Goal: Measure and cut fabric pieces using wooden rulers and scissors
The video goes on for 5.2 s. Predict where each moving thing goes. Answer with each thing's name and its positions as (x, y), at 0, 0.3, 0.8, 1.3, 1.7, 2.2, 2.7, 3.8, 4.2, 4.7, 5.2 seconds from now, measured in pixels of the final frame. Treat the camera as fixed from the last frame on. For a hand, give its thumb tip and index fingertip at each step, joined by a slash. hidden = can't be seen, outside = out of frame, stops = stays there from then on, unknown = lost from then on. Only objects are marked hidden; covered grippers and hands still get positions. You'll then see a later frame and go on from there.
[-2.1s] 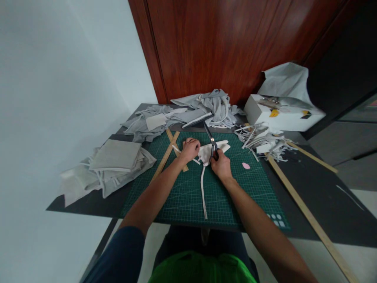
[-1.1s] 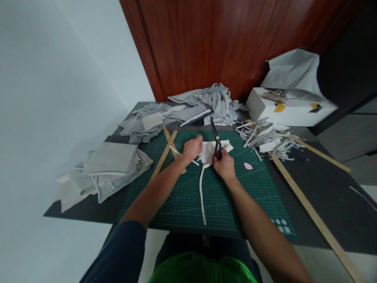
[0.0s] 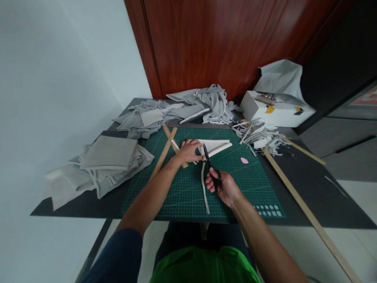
black scissors: (210, 166) (214, 174) (215, 176) (213, 175) (213, 177) (213, 175) (212, 172) (211, 166) (210, 164) (210, 162) (209, 160)
left hand: (201, 158)/(203, 147) (203, 161)/(203, 147) (201, 157)/(203, 147) (200, 157)/(203, 147) (201, 153)/(202, 146) (202, 159)/(203, 146) (202, 159)/(203, 144) (201, 159)/(202, 141) (201, 159)/(201, 141) (201, 159)/(200, 138) (201, 159)/(199, 136)
right hand: (208, 168)/(208, 176) (214, 176)/(213, 186) (220, 178)/(217, 189) (215, 177)/(213, 187) (216, 178)/(214, 190) (216, 176)/(213, 186) (212, 175)/(213, 183) (210, 170)/(213, 177) (209, 168)/(212, 175) (209, 166)/(211, 172) (208, 163)/(210, 169)

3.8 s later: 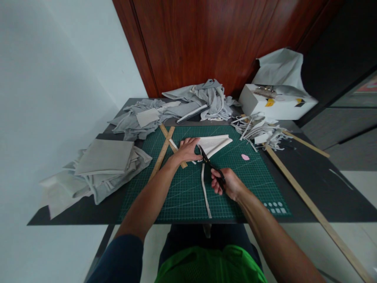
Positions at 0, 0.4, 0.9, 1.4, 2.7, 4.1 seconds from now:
black scissors: (210, 165) (210, 163) (209, 161) (208, 159) (216, 134) (215, 135)
folded white fabric piece: (212, 144) (212, 143) (211, 143) (210, 143) (207, 152) (206, 151)
left hand: (201, 158)/(201, 139) (201, 158)/(200, 139) (200, 158)/(198, 136) (201, 158)/(197, 134) (199, 150)/(199, 152) (194, 142)/(199, 141)
right hand: (210, 170)/(213, 177) (209, 167)/(212, 174) (208, 165)/(211, 171) (207, 162)/(210, 168) (209, 146)/(211, 146) (210, 146)/(210, 147)

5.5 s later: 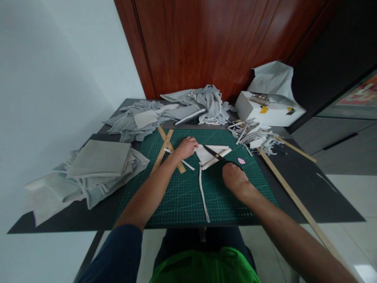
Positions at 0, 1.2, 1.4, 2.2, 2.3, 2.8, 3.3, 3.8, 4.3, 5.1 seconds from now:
black scissors: (221, 158) (211, 178) (211, 178) (209, 174) (208, 173) (209, 173) (209, 171) (208, 168) (207, 168) (206, 165)
right hand: (225, 172)/(222, 171) (216, 185)/(214, 196) (216, 184)/(214, 195) (210, 180)/(211, 189) (210, 179)/(211, 188) (210, 181)/(212, 188) (209, 177)/(212, 185) (208, 175)/(213, 184) (207, 172)/(210, 179) (206, 170)/(208, 176)

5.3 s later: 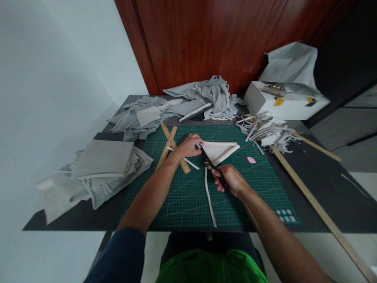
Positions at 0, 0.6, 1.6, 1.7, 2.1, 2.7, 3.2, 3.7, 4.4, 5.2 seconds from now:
black scissors: (212, 165) (212, 165) (212, 162) (211, 162) (209, 161) (209, 160) (210, 160) (224, 168) (236, 167) (245, 175)
short white fabric strip: (187, 160) (187, 160) (187, 160) (187, 160) (187, 160) (187, 160) (187, 160) (187, 160) (187, 160) (184, 168)
left hand: (199, 150)/(204, 145) (198, 138)/(197, 145) (194, 141)/(200, 142) (193, 141)/(200, 142) (195, 141)/(200, 141) (194, 142)/(200, 141) (194, 142)/(199, 139) (190, 138)/(194, 135) (205, 163)/(207, 161) (189, 166)/(195, 167)
right hand: (212, 171)/(215, 177) (213, 171)/(215, 177) (211, 167)/(213, 175) (210, 167)/(212, 174) (207, 166)/(209, 172) (208, 166)/(210, 172) (208, 165)/(210, 170) (218, 175)/(223, 181) (230, 174)/(233, 167) (206, 186)/(209, 179)

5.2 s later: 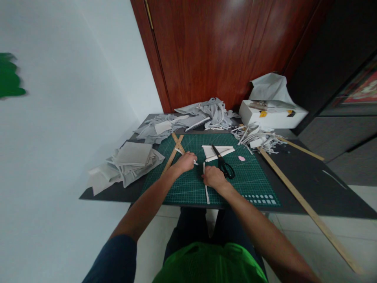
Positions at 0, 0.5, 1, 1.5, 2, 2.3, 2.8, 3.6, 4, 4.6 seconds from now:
folded white fabric piece: (214, 152) (214, 152) (214, 152) (214, 152) (214, 152) (216, 149) (210, 151) (198, 142) (202, 146) (205, 147)
long white fabric strip: (206, 186) (206, 168) (218, 165) (241, 151) (245, 139) hidden hidden hidden hidden hidden
short white fabric strip: (186, 156) (208, 155) (228, 147) (246, 145) hidden hidden hidden hidden hidden hidden
left hand: (191, 162)/(196, 164) (205, 153)/(208, 155) (225, 151)/(227, 153) (241, 146)/(245, 143) (229, 144)/(234, 144) (210, 145)/(215, 140) (204, 149)/(205, 147) (193, 146)/(193, 145) (200, 151)/(201, 144) (197, 147)/(195, 150)
right hand: (203, 176)/(206, 172) (211, 159)/(210, 159) (225, 155)/(223, 154) (249, 143)/(247, 147) (250, 140)/(249, 137) (224, 149)/(223, 147) (214, 154)/(214, 150) (203, 146)/(206, 145) (204, 149)/(206, 147) (209, 145)/(212, 145)

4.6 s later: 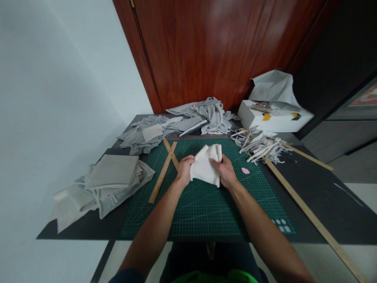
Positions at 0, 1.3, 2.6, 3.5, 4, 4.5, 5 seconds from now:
folded white fabric piece: (206, 165) (204, 167) (199, 167) (201, 166) (201, 168) (206, 178) (202, 174)
left hand: (195, 161)/(192, 164) (184, 150)/(185, 159) (191, 156)/(192, 156) (190, 160)/(190, 158) (195, 166)/(193, 163) (206, 166)/(201, 150) (197, 166)/(195, 164)
right hand: (210, 159)/(212, 157) (223, 150)/(222, 152) (208, 161)/(210, 153) (213, 168)/(212, 163) (216, 172)/(212, 174) (202, 165)/(205, 174) (205, 161)/(204, 161)

